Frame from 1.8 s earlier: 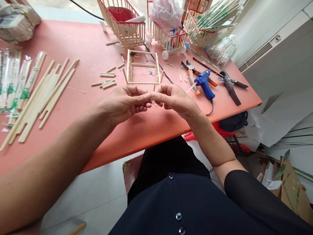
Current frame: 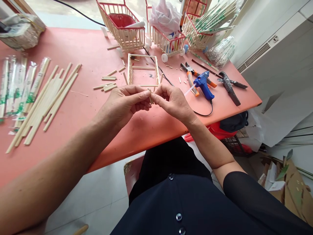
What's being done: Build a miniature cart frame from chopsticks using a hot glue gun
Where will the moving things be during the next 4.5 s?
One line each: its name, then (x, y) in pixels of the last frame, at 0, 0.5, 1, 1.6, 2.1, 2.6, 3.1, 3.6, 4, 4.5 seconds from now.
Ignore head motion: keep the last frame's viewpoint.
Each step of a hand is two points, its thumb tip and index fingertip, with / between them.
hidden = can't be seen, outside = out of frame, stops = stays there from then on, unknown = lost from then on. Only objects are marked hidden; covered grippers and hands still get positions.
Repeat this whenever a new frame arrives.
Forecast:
short chopstick piece: (150, 95) (150, 97) (144, 93) (144, 96) (148, 97) (150, 93) (155, 93) stops
short chopstick piece: (152, 100) (152, 98) (151, 95) (152, 107) (155, 109) (155, 109) (155, 109) hidden hidden hidden
black cutting shears: (228, 85) (228, 85) (228, 85) (228, 85) (228, 85) (234, 84) (211, 88) (171, 97) (166, 97) (168, 98)
left hand: (156, 91)/(149, 97) (153, 93)/(150, 96) (148, 89)/(148, 91) (149, 91)/(147, 91) (153, 90)/(149, 92) (156, 85)/(149, 91) (160, 89)/(153, 92) (165, 93)/(157, 99) stops
right hand: (141, 94)/(156, 100) (141, 93)/(155, 100) (152, 101)/(157, 105) (152, 106)/(157, 108) (222, 94)/(235, 81) (233, 92)/(235, 86) (209, 95)/(201, 101) (178, 109)/(174, 111) (176, 111)/(178, 115) (177, 111)/(177, 105)

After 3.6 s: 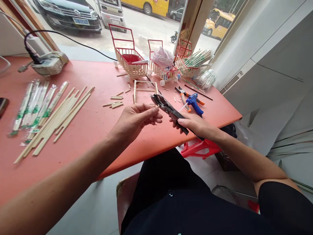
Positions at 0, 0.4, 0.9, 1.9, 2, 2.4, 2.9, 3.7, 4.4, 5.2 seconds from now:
left hand: (165, 109)/(157, 113) (165, 108)/(157, 114) (166, 108)/(158, 112) (164, 105)/(161, 113) (160, 99)/(160, 111) (166, 109)/(162, 114) (168, 116)/(162, 120) (170, 114)/(163, 121) (169, 114)/(161, 123) (168, 116)/(160, 124)
right hand: (174, 121)/(170, 123) (173, 122)/(174, 126) (173, 123)/(173, 119) (172, 123)/(178, 125) (173, 122)/(180, 125) (172, 122)/(180, 125) (172, 127)/(178, 121) (171, 125)/(182, 127) (172, 124)/(180, 128) (167, 126)/(177, 130)

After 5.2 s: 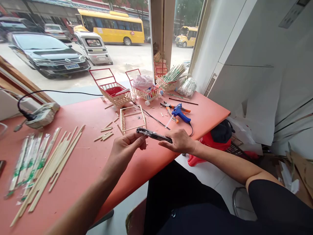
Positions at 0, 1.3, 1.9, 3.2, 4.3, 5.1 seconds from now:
short chopstick piece: hidden hidden hidden (117, 138) (109, 143) (113, 143)
black cutting shears: (154, 135) (146, 129) (135, 131) (135, 134) (133, 139) (135, 139)
left hand: (151, 135)/(147, 144) (135, 128)/(135, 138) (121, 129)/(123, 142) (118, 134)/(126, 140) (109, 142)/(121, 146) (114, 141)/(125, 146)
right hand: (155, 143)/(169, 143) (148, 138)/(159, 137) (136, 138)/(147, 138) (138, 141)/(152, 141) (135, 146)/(150, 143) (138, 145)/(151, 144)

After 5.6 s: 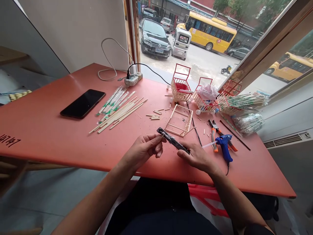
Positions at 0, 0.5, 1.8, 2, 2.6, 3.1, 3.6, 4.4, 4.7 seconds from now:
short chopstick piece: (162, 136) (162, 137) hidden hidden (164, 141) (163, 144) (162, 145) stops
black cutting shears: (173, 141) (172, 142) (174, 146) (174, 147) (174, 146) (173, 147) (174, 148) (264, 146) (261, 154)
left hand: (165, 136)/(165, 142) (165, 137)/(165, 144) (167, 143)/(161, 152) (167, 142)/(161, 152) (167, 140)/(166, 149) (166, 143)/(164, 151) (166, 146)/(162, 154) (164, 144)/(161, 146) (165, 146)/(159, 150)
right hand: (173, 150)/(182, 153) (171, 152)/(184, 154) (171, 160)/(185, 156) (170, 161)/(185, 157) (173, 158)/(183, 159) (172, 160)/(181, 159) (173, 163)/(182, 159) (253, 145)/(257, 156) (250, 150)/(262, 159)

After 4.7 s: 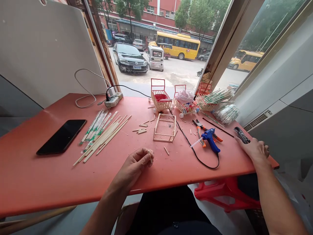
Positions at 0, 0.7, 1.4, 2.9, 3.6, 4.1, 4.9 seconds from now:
short chopstick piece: (151, 155) (152, 141) (154, 129) stops
blue hot glue gun: (209, 136) (209, 136) (212, 135) (177, 126) stops
left hand: (153, 153)/(149, 159) (152, 141)/(145, 142) (155, 128)/(151, 129) (156, 131)/(154, 131) stops
right hand: (233, 135)/(245, 140) (216, 137)/(218, 133) (211, 141)/(213, 140) (180, 130)/(178, 144) (180, 130)/(181, 146) stops

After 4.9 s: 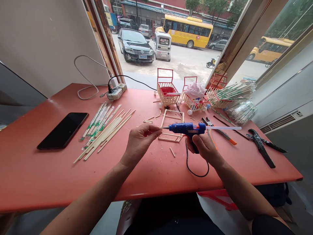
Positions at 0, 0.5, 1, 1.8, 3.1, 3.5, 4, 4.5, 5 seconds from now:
short chopstick piece: (160, 130) (162, 130) (159, 128) (154, 128) (185, 138) (186, 140) (184, 140) (184, 140) (163, 134)
blue hot glue gun: (188, 129) (189, 129) (190, 130) (189, 133) (192, 130) (192, 132) (191, 136) stops
left hand: (162, 131)/(161, 131) (164, 132)/(163, 132) (164, 130)/(161, 130) (156, 125)/(153, 129) (190, 135)/(181, 136) (190, 136)/(180, 138) (187, 136)/(177, 138) (189, 138)/(178, 139) (167, 134)/(160, 134)
right hand: (191, 134)/(191, 150) (191, 133)/(190, 148) (194, 135)/(190, 149) (188, 142)/(187, 151) (184, 136)/(185, 139) (188, 139)/(190, 143) (184, 139)/(186, 144) (186, 142)/(190, 146) (183, 141)/(189, 147)

